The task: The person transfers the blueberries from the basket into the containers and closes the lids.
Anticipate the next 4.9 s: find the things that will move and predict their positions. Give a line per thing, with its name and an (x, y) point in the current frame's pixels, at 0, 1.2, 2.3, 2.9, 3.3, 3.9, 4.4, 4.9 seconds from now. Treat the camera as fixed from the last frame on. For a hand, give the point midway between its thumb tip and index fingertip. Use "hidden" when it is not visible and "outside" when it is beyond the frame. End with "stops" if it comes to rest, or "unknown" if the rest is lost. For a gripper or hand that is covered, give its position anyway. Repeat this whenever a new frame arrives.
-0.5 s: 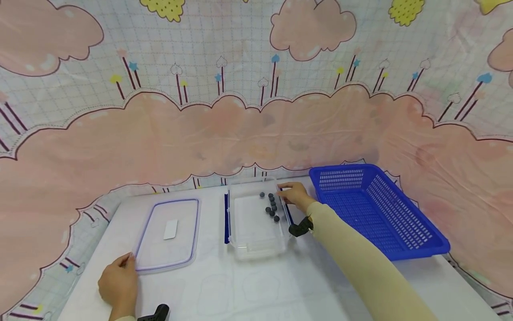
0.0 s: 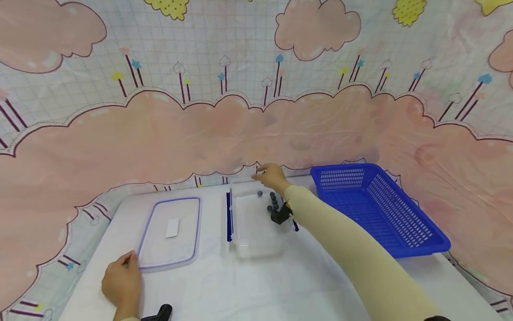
clear plastic lid with blue rim: (170, 233) (169, 236) (166, 220) (188, 208) (211, 207) (188, 196) (207, 214) (237, 208)
left hand: (125, 254) (125, 259) (189, 244) (203, 235) (223, 240) (155, 232) (168, 249) (203, 240)
right hand: (248, 175) (193, 230) (191, 213) (194, 191) (189, 191) (211, 183) (229, 188) (256, 183)

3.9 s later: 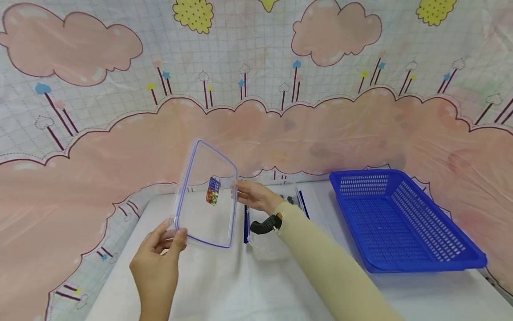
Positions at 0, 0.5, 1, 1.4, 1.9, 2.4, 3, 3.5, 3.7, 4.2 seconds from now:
clear plastic lid with blue rim: (208, 194) (225, 212) (254, 208) (271, 206) (276, 208) (277, 209) (277, 209) (277, 211) (278, 211) hidden
left hand: (176, 224) (188, 241) (220, 236) (238, 233) (247, 235) (246, 235) (245, 232) (242, 215) (245, 196) unknown
right hand: (229, 183) (246, 188) (272, 185) (286, 185) (291, 185) (291, 187) (291, 189) (295, 191) (294, 192) unknown

